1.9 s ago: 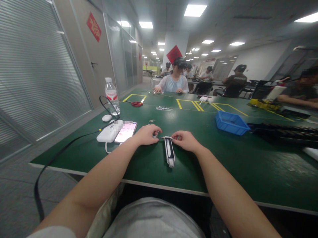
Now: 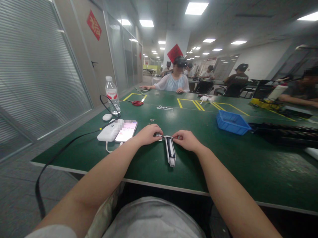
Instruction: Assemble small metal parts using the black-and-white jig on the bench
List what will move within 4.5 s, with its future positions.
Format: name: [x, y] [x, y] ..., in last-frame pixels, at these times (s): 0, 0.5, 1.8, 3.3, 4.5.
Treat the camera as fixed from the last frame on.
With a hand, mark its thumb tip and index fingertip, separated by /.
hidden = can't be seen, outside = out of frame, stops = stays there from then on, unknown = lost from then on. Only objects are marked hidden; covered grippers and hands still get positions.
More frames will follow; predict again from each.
small perforated metal plate: hidden hidden [158, 129] [158, 132] [166, 125]
left hand: [161, 138]/[163, 136] [161, 138]/[162, 137] [156, 134]/[159, 132] [156, 134]/[160, 130] [165, 129]/[165, 121]
right hand: [174, 140]/[172, 140] [174, 140]/[172, 139] [174, 141]/[170, 137] [173, 140]/[171, 138] [173, 133]/[172, 128]

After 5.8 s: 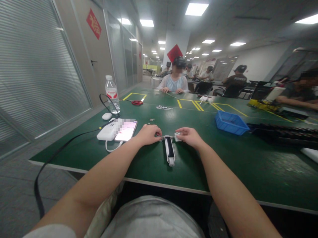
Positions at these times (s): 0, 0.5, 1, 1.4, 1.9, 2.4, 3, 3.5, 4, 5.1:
left hand: [160, 138]/[160, 137] [161, 138]/[161, 137] [162, 137]/[161, 137] [162, 138]/[161, 137] [162, 138]/[162, 137] [162, 138]/[162, 137] [162, 138]/[162, 137] [164, 141]/[161, 135] [163, 140]/[163, 134] [156, 128]/[156, 125]

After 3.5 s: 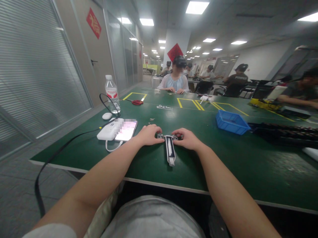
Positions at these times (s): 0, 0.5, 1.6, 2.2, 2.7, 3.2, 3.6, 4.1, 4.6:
left hand: [164, 140]/[161, 134] [163, 140]/[163, 134] [156, 128]/[156, 125] [145, 129]/[148, 127] [149, 128]/[152, 128] [165, 133]/[166, 130] [167, 133]/[167, 130] [168, 133]/[168, 131] [168, 134]/[169, 128]
right hand: [173, 142]/[172, 135] [173, 142]/[172, 135] [175, 139]/[172, 134] [175, 136]/[173, 134] [175, 136]/[173, 133] [169, 137]/[169, 131] [167, 137]/[167, 134] [170, 136]/[169, 134] [170, 135]/[168, 132]

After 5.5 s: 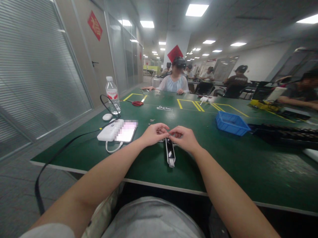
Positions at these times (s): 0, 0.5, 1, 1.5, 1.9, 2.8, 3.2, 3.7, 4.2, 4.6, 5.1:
tiny metal screw: [168, 134] [169, 134] [175, 136] [175, 138] [175, 139] hidden hidden hidden hidden hidden hidden
left hand: [169, 136]/[169, 130] [170, 135]/[169, 131] [163, 136]/[165, 134] [163, 138]/[164, 137] stops
right hand: [169, 136]/[169, 135] [169, 136]/[169, 135] [175, 138]/[175, 137] [176, 140]/[175, 139] [175, 141]/[176, 140] [175, 141]/[175, 139] stops

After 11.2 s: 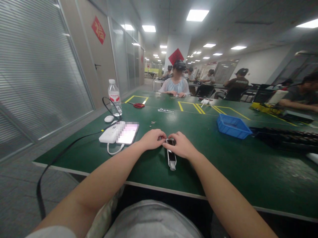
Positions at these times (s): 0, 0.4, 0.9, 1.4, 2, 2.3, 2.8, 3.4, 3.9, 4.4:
black-and-white jig: [171, 154] [173, 154] [179, 151] stops
left hand: [164, 140]/[166, 140] [162, 139]/[166, 139] [153, 132]/[156, 128] [153, 133]/[151, 121] [156, 133]/[160, 132] [161, 132]/[164, 133] [162, 134]/[165, 135] [165, 135]/[168, 135] [165, 136]/[168, 135] [167, 139]/[167, 139]
right hand: [164, 144]/[167, 140] [166, 145]/[169, 138] [173, 141]/[176, 134] [174, 139]/[176, 131] [172, 141]/[175, 131] [171, 143]/[173, 134] [171, 143]/[173, 139] stops

